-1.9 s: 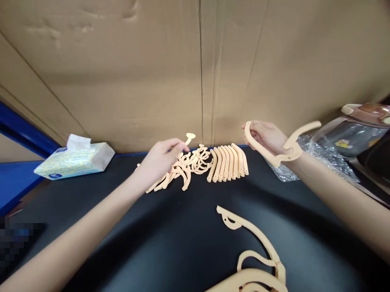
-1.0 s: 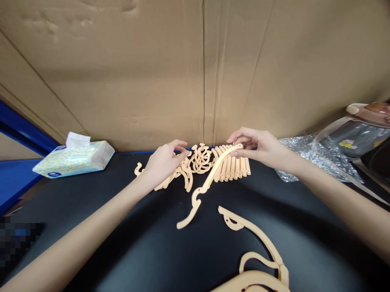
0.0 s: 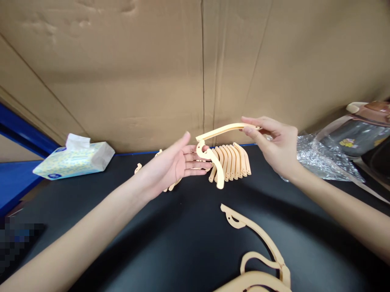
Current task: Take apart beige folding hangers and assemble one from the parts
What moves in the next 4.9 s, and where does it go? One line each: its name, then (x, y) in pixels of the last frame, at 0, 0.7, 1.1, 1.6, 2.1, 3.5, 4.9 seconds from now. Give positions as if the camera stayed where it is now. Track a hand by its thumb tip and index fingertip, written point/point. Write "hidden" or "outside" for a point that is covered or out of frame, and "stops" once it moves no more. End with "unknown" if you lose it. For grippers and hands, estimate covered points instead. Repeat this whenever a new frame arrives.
beige hanger arm: (223, 130) (213, 163) (242, 134) (219, 152) (222, 151) hidden hidden
beige hanger end piece: (215, 165) (205, 178) (170, 152) (131, 189) stops
beige folding hanger: (255, 281) (255, 281) (255, 281) (257, 280) (261, 244) (269, 189) (206, 185)
left hand: (192, 136)/(207, 152) (211, 166)/(209, 179) (174, 151)/(170, 156) outside/(227, 263) (223, 220)/(230, 221) (183, 143)/(178, 153) (216, 191)/(215, 199)
right hand: (248, 129)/(240, 121) (227, 167)/(220, 171) (236, 132)/(236, 135) (229, 161)/(226, 164) (227, 163)/(227, 166) (238, 138)/(230, 134) (228, 167)/(227, 172)

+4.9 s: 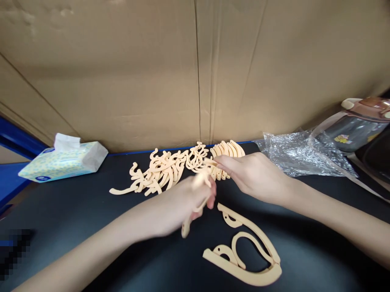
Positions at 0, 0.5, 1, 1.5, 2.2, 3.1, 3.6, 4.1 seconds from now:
beige folding hanger: (201, 185) (213, 197) (214, 196) (209, 175) (208, 178) (205, 177) (217, 181) (214, 172)
beige hanger arm: hidden (240, 145) (234, 157) (230, 165) (226, 155) (227, 151) (229, 152) hidden
left hand: (212, 190)/(212, 199) (211, 194)/(216, 191) (225, 199)/(216, 195) (208, 164)/(204, 175) (205, 163)/(207, 165) (212, 165)/(205, 171) (226, 169)/(219, 179) (215, 149)/(218, 158)
right hand: (225, 166)/(224, 171) (242, 143)/(238, 136) (232, 143)/(230, 139) (223, 164)/(222, 152) (231, 146)/(227, 142) (232, 147)/(245, 150) (229, 153)/(237, 152) (219, 161)/(218, 164)

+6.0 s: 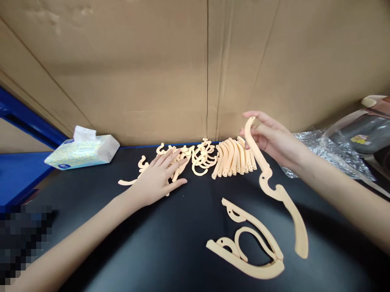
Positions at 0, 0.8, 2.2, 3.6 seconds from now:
beige folding hanger: (265, 169) (230, 166) (203, 181) hidden
left hand: (184, 181)/(187, 159) (192, 176)/(186, 157) (208, 171)/(208, 186) (219, 178)/(223, 166)
right hand: (248, 131)/(245, 117) (245, 136)/(252, 129) (226, 175)/(218, 178) (255, 157)/(247, 152)

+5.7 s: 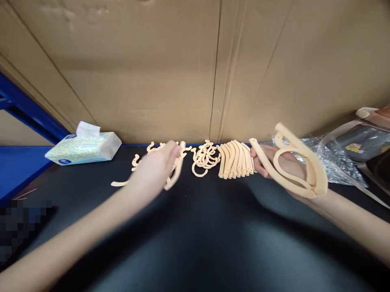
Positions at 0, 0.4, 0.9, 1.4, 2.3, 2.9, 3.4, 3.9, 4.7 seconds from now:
beige folding hanger: (296, 169) (224, 166) (212, 171) (224, 179) (220, 196) (225, 167) (223, 155) (258, 172) (256, 187)
beige hanger hook: hidden hidden hidden hidden hidden hidden (216, 183) (222, 179) (206, 169)
left hand: (178, 152)/(177, 163) (199, 146)/(206, 162) (217, 175)/(222, 176) (225, 182)/(216, 196) (227, 181)/(223, 190) (219, 164)/(220, 171) (215, 164)/(210, 179) (215, 173)/(211, 178) (238, 179)/(240, 185)
right hand: (257, 148)/(254, 166) (266, 144)/(270, 145) (237, 167)/(231, 160) (244, 145)/(245, 153) (244, 144)/(249, 150) (223, 169)/(229, 174) (234, 156)/(227, 154) (236, 153)/(235, 166) (249, 141)/(253, 140)

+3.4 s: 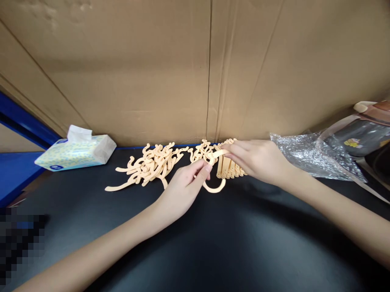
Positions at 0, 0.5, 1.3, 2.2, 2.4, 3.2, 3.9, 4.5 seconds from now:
beige folding hanger: (219, 156) (255, 173) (253, 188) (244, 161) (242, 156) (218, 163) (227, 172) (254, 128)
beige hanger hook: (213, 185) (219, 180) (202, 170) stops
clear plastic bag: (314, 156) (314, 156) (314, 156) (300, 182) (296, 183) (305, 167) stops
left hand: (211, 166)/(207, 181) (211, 175)/(208, 180) (236, 180)/(238, 186) (224, 166)/(234, 182) (233, 185)/(236, 187) (210, 162)/(210, 172) (222, 173)/(216, 188) (170, 144)/(164, 146)
right hand: (231, 156)/(223, 154) (232, 154)/(232, 167) (246, 140)/(250, 139) (244, 144)/(254, 143) (252, 125)/(259, 136) (224, 166)/(226, 167) (229, 171)/(224, 174) (255, 133)/(253, 129)

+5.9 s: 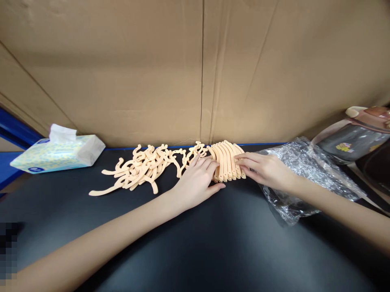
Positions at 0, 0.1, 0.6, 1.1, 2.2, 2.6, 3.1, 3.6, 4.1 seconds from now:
clear plastic bag: (303, 174) (303, 174) (303, 168) (307, 159) (308, 163) stops
left hand: (225, 186)/(221, 169) (224, 186)/(221, 167) (214, 180)/(216, 165) (218, 205)/(226, 183) (202, 231)/(210, 208) (195, 242)/(204, 216) (193, 254)/(201, 219) (195, 253)/(201, 215) (194, 252)/(200, 214)
right hand: (244, 168)/(236, 165) (244, 170)/(235, 165) (258, 171)/(251, 156) (259, 154)/(253, 144) (240, 204)/(230, 176) (216, 227)/(203, 209) (221, 239)/(205, 213) (220, 240)/(207, 218) (220, 240)/(206, 217)

